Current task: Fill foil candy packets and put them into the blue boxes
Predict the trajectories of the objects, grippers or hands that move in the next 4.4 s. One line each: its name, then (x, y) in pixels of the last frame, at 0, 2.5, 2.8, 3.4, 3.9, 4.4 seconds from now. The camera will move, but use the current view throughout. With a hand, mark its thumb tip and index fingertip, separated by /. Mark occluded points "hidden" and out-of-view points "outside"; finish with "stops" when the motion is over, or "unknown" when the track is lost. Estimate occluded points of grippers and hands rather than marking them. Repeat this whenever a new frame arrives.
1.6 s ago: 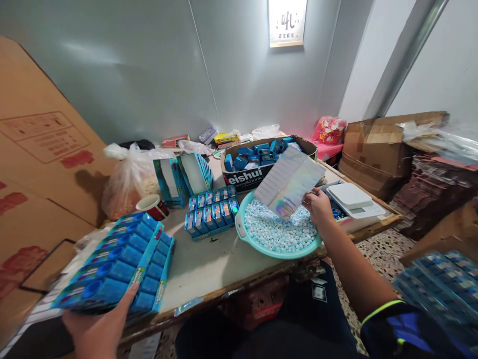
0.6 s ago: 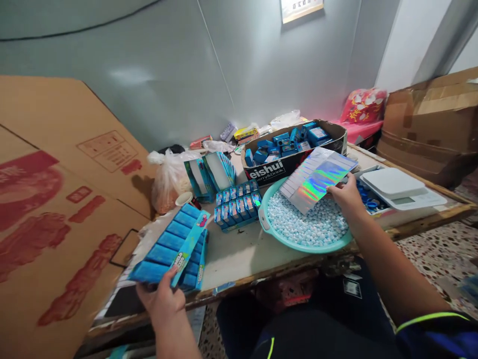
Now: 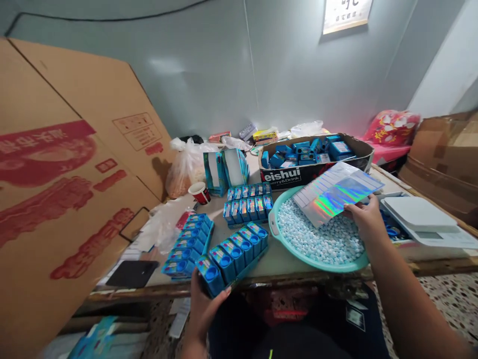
holographic sticker sheet: (336, 192) (343, 228) (317, 215) (324, 216) (309, 219) (309, 221)
tray of blue candy boxes: (233, 257) hidden (263, 234) stops
left hand: (227, 284)/(205, 261) (307, 209)/(314, 198) (339, 219)/(345, 204) (342, 232)/(356, 221) (342, 226)/(336, 230) (341, 226)/(333, 230)
right hand: (342, 204)/(359, 191) (400, 232)/(379, 226) (362, 220)/(344, 221) (372, 221)/(354, 225) (357, 229)/(340, 223) (352, 225)/(340, 229)

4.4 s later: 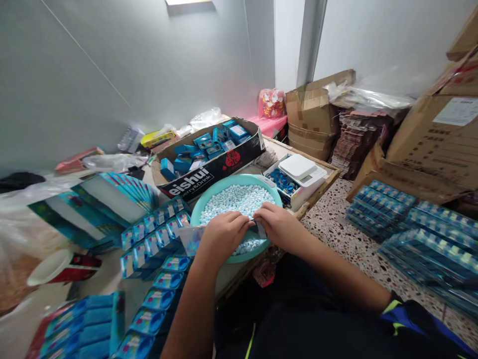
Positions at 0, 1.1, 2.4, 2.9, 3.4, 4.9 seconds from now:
holographic sticker sheet: (223, 235) (235, 235) (237, 238) (228, 230) (233, 221) (249, 221)
left hand: (251, 222)/(249, 227) (228, 235)/(229, 237) (221, 233)/(236, 224) (239, 259)/(239, 254) outside outside
right hand: (257, 217)/(252, 224) (249, 220)/(247, 228) (256, 222)/(252, 229) (253, 216)/(250, 219) (237, 221)/(232, 213) outside

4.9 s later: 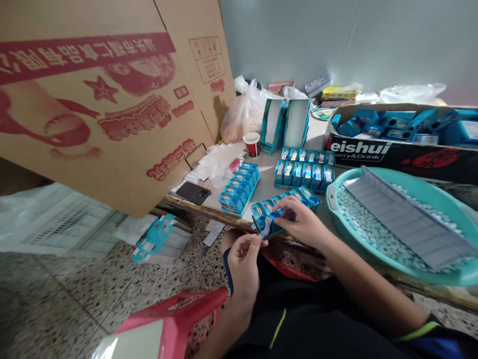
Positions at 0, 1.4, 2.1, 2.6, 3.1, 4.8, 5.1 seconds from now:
holographic sticker sheet: (407, 217) (407, 217) (407, 217) (407, 217) (407, 217) (403, 200) (391, 199)
small holographic sticker strip: (267, 226) (269, 223) (264, 220) (268, 221) (265, 221) hidden (276, 208)
left hand: (258, 238)/(253, 238) (266, 223)/(266, 223) (259, 209)/(257, 213) (257, 209)/(258, 207) (262, 211)/(264, 221) (287, 221)/(288, 210) (404, 211)/(434, 222)
right hand: (276, 219)/(273, 212) (267, 235)/(269, 226) (266, 225)/(271, 222) (271, 227)/(278, 235) (269, 230)/(277, 240) (463, 221)/outside (424, 241)/(412, 236)

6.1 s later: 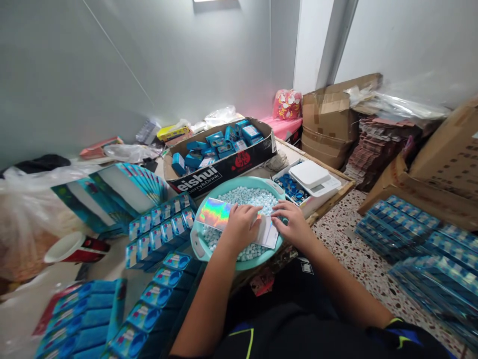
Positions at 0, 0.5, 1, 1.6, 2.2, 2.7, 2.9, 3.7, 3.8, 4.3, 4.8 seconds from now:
holographic sticker sheet: (236, 221) (234, 224) (238, 224) (237, 224) (238, 221) (241, 222) (245, 224) (221, 265) stops
small holographic sticker strip: hidden hidden hidden hidden hidden (235, 257) (187, 281) outside outside outside outside
left hand: (259, 220)/(265, 213) (258, 220)/(264, 212) (260, 218)/(261, 216) (262, 220)/(270, 217) (267, 231)/(268, 230) (237, 260)/(233, 265) (191, 284)/(180, 294) outside outside outside/(95, 356) outside
right hand: (273, 218)/(270, 220) (267, 219)/(263, 218) (269, 219)/(266, 223) (271, 216)/(267, 222) (272, 216)/(267, 222) (270, 217)/(267, 215) (275, 215)/(272, 208) (146, 357)/(142, 348) (146, 354)/(147, 346) outside/(160, 353) outside

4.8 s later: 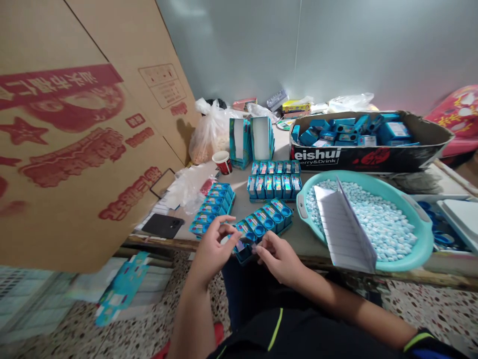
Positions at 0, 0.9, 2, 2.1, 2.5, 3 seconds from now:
small holographic sticker strip: (249, 244) (264, 239) (256, 244) (255, 243) (250, 241) (254, 237)
left hand: (240, 231)/(233, 221) (269, 252)/(262, 236) (253, 244)/(256, 243) (252, 241)/(255, 238) (247, 230)/(248, 224) (252, 229)/(252, 219)
right hand: (256, 247)/(263, 251) (271, 234)/(272, 240) (259, 248)/(263, 247) (260, 244)/(265, 251) (255, 244)/(265, 250) (259, 242)/(268, 250)

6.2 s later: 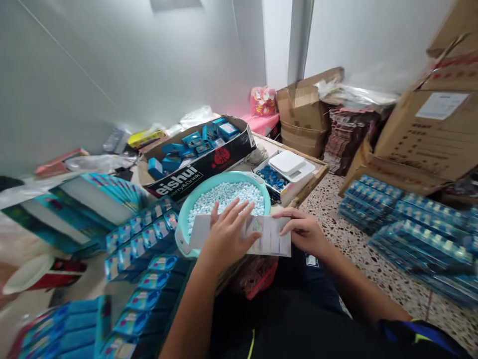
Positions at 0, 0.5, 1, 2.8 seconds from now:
holographic sticker sheet: (240, 234) (236, 225) (234, 213) (202, 274)
small holographic sticker strip: hidden (251, 227) (174, 304) (162, 335)
left hand: (256, 230)/(255, 206) (251, 244)/(258, 233) (161, 316)/(155, 337) (173, 338)/(175, 340)
right hand: (284, 227)/(281, 239) (275, 220)/(270, 230) (259, 217)/(235, 207) (151, 334)/(151, 339)

